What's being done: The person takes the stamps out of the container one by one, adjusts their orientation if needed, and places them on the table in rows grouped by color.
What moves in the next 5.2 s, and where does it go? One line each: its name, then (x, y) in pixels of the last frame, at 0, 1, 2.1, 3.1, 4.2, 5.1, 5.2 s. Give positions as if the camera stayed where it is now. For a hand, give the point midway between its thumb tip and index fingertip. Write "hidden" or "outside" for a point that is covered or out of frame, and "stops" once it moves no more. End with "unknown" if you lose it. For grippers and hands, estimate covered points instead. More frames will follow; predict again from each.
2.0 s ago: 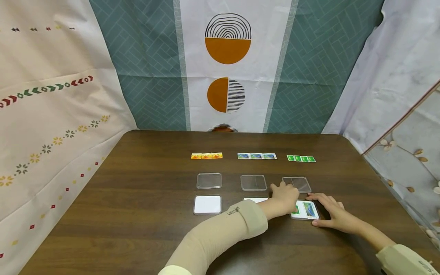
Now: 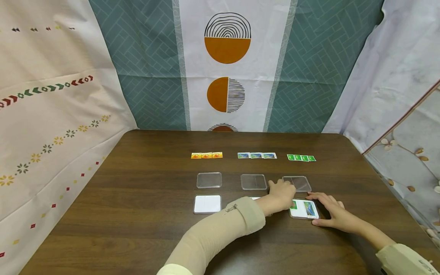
green postage stamp: (294, 205) (294, 207) (293, 205) (290, 183) (285, 155) stops
left hand: (292, 204) (292, 208) (292, 206) (290, 181) (284, 152) (280, 150) (279, 150)

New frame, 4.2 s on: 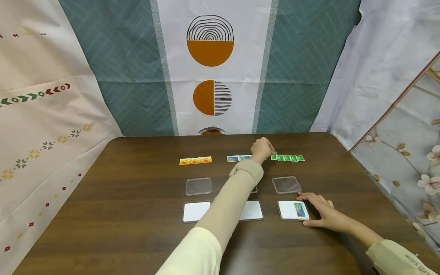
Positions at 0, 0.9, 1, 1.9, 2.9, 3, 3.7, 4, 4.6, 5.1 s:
left hand: (272, 153) (269, 152) (268, 151) (271, 155) (272, 157) (268, 156) (269, 164) (273, 167) (285, 185) (294, 216)

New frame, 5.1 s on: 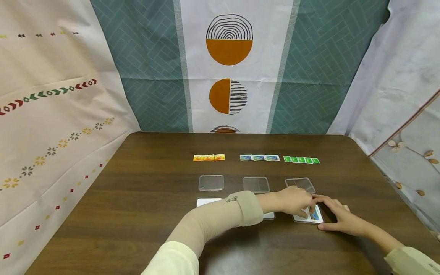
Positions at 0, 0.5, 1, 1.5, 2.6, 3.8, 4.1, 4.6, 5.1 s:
blue landscape postage stamp: (314, 214) (313, 213) (313, 213) (313, 213) (313, 213) (312, 213) (310, 213) (308, 214) (305, 215)

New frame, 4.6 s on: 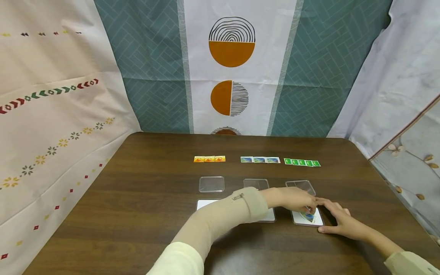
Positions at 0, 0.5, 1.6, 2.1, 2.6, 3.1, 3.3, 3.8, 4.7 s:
blue landscape postage stamp: (309, 216) (306, 218) (243, 161) (231, 158) stops
left hand: (308, 217) (305, 215) (239, 159) (228, 156) (229, 154) (230, 154) (231, 155) (230, 155) (229, 158)

